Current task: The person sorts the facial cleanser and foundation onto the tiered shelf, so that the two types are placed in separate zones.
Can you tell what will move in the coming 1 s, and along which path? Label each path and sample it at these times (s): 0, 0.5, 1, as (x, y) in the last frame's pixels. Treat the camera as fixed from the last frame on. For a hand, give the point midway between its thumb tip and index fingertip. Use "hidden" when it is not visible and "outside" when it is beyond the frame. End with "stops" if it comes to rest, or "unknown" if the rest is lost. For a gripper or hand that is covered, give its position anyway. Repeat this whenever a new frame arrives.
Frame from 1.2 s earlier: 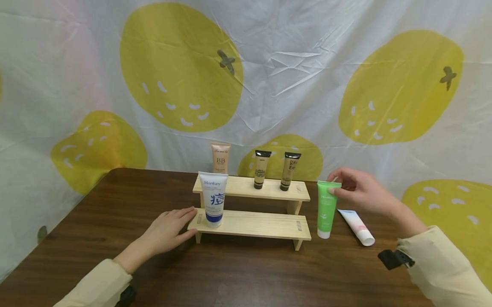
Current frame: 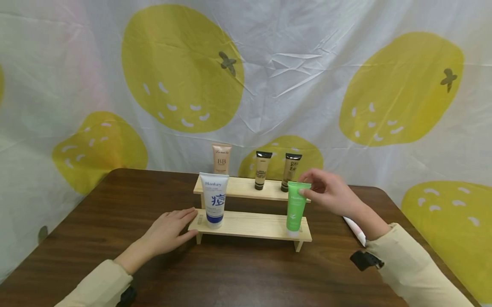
green facial cleanser tube: (296, 207) (282, 206) (270, 203)
right hand: (299, 186) (286, 184) (276, 182)

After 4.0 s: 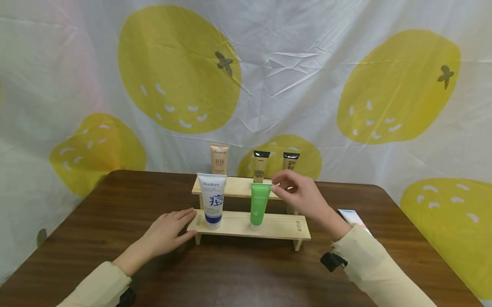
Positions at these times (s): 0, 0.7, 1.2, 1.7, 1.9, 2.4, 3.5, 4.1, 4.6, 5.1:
right hand: (273, 184) (303, 184) (327, 188) (341, 193) (346, 194) (353, 199) (353, 208) stops

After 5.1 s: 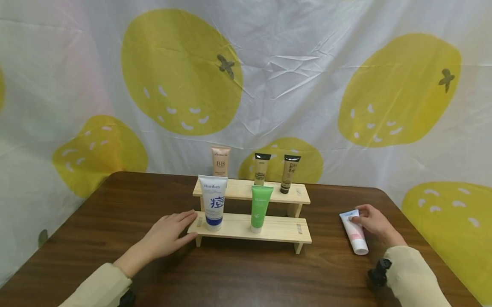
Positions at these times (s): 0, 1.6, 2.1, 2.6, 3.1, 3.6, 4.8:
white and pink facial cleanser tube: (354, 232) (348, 234) (346, 231) (338, 222) (336, 212) (327, 209) (297, 209)
right hand: (350, 211) (344, 209) (344, 208) (340, 202) (342, 193) (334, 190) (307, 191)

